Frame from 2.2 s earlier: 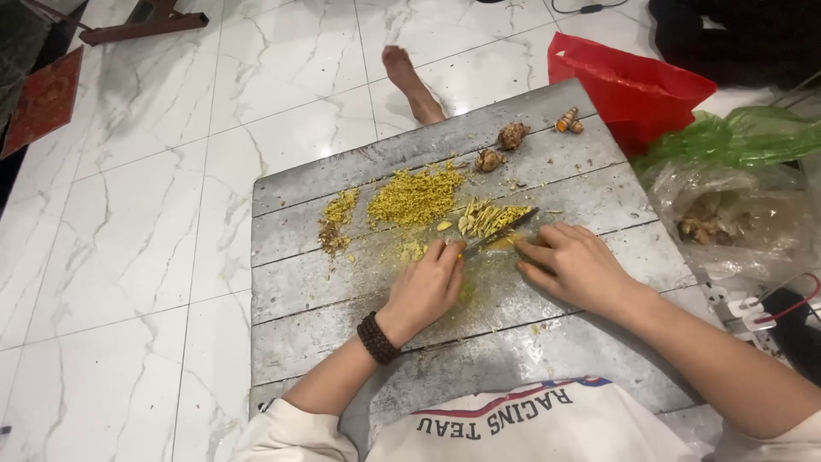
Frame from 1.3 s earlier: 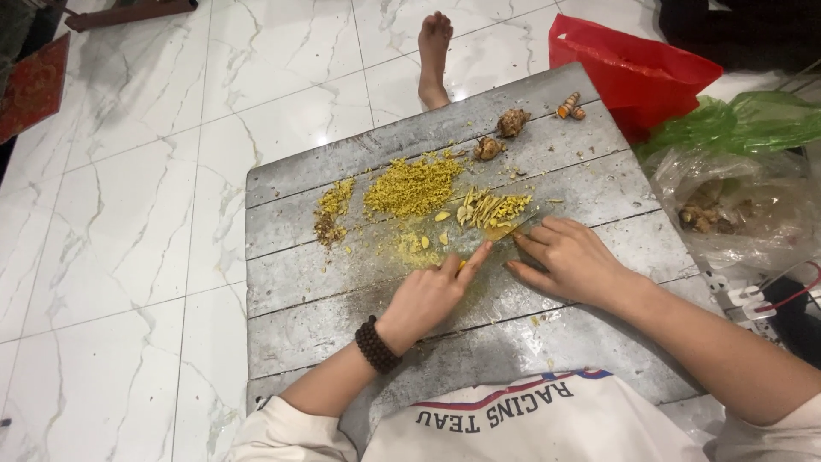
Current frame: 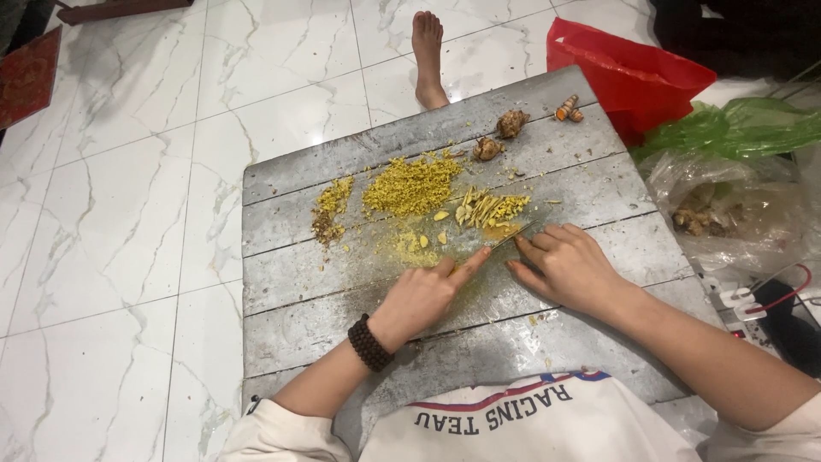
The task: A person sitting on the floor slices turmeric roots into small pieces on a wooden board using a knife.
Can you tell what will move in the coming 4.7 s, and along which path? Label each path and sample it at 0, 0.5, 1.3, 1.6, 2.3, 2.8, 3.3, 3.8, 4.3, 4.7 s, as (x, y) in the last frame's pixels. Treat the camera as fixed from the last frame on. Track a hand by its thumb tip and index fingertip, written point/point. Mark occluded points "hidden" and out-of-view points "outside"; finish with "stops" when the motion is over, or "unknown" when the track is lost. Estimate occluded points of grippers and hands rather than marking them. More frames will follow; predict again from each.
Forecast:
right hand: (514, 263)/(519, 243) (513, 266)/(520, 251) (516, 263)/(521, 249) (515, 263)/(519, 248) (517, 261)/(522, 247) (529, 249)/(534, 242) (543, 225)/(539, 212) (528, 245)/(523, 238) stops

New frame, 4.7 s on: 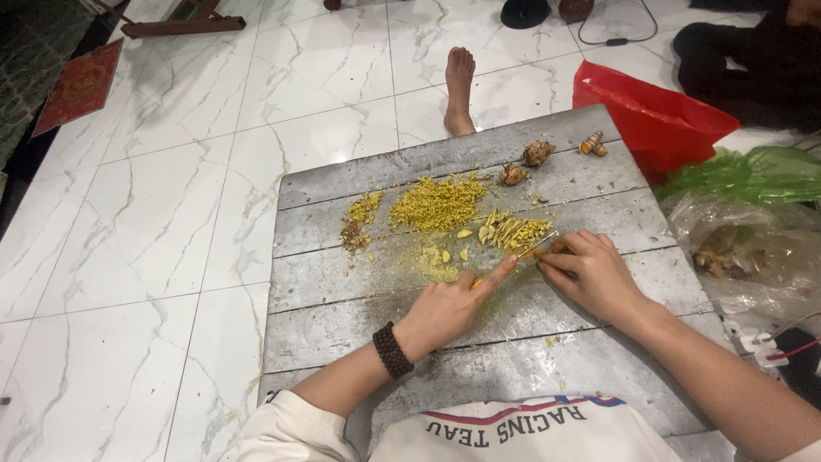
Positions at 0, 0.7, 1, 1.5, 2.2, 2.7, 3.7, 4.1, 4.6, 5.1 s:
knife with yellow handle: (521, 255) (525, 261) (520, 257) (522, 258) (526, 261) (526, 262) (523, 255) (512, 248) (499, 238) (499, 239)
left hand: (471, 290)/(514, 257) (476, 289)/(520, 264) (477, 290)/(514, 260) (475, 297)/(516, 261) (478, 294)/(517, 263) (479, 294)/(518, 267) (480, 289)/(518, 261) (479, 286)/(511, 252) (472, 282)/(498, 241) (471, 275)/(489, 233)
right hand: (545, 269)/(543, 261) (545, 266)/(544, 261) (545, 263)/(545, 260) (545, 263)/(545, 260) (549, 272)/(549, 265) (546, 279)/(549, 268) (544, 276)/(547, 259) (542, 269)/(542, 251) (547, 265)/(542, 249) (532, 248)/(529, 236)

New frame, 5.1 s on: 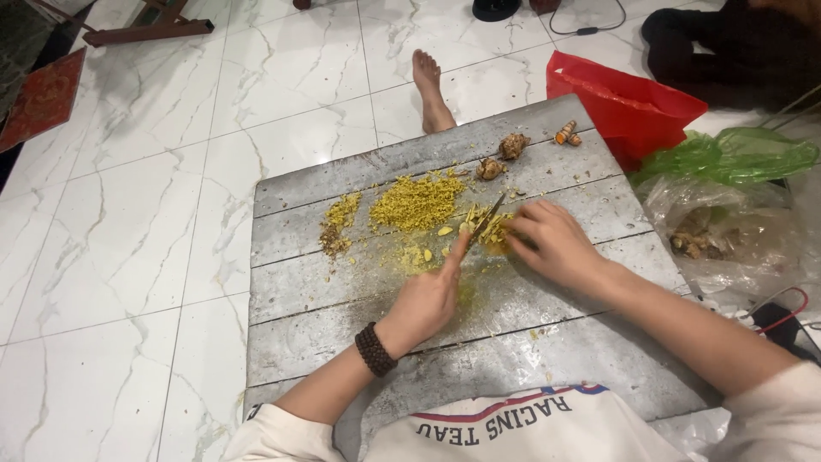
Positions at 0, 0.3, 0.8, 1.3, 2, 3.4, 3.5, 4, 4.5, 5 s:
knife with yellow handle: (476, 235) (465, 233) (488, 245) (497, 250) stops
left hand: (451, 273)/(466, 230) (447, 266)/(446, 220) (455, 280)/(485, 244) (460, 283)/(491, 254) stops
right hand: (511, 241)/(507, 229) (497, 237)/(494, 230) (551, 259)/(546, 251) (542, 255)/(534, 246) (535, 256)/(531, 246) stops

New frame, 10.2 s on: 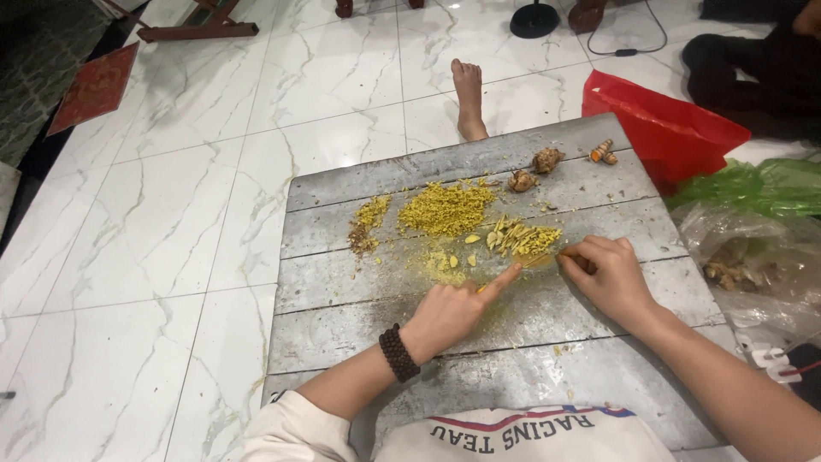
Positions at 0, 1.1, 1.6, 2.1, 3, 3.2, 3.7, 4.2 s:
right hand: (564, 260)/(563, 256) (565, 259)/(563, 254) (563, 260)/(560, 256) (577, 269)/(583, 256) (573, 270)/(557, 251) (560, 267)/(547, 245) (560, 274)/(554, 253) (573, 264)/(558, 238)

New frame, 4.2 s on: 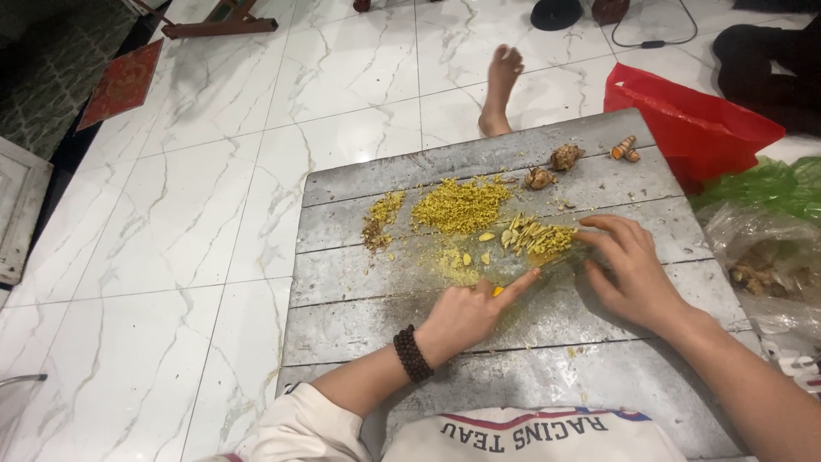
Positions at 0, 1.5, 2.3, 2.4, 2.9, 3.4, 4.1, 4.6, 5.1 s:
knife with yellow handle: (543, 267) (540, 210) (527, 212) (531, 209) (552, 206) (545, 221) (560, 225) (512, 196) (542, 214)
left hand: (505, 294)/(539, 269) (507, 240)/(511, 226) (502, 239)/(500, 231) (506, 238)/(505, 231) (549, 258)/(544, 254) (549, 270)/(547, 266) (539, 267)/(529, 270) (494, 232)/(490, 225) (514, 253)/(513, 244)
right hand: (591, 264)/(576, 238) (582, 260)/(573, 252) (577, 267)/(563, 258) (576, 265)/(564, 254) (567, 267)/(567, 236) (572, 269)/(565, 259) (569, 275)/(561, 264) (577, 269)/(570, 265) (576, 271)/(568, 263)

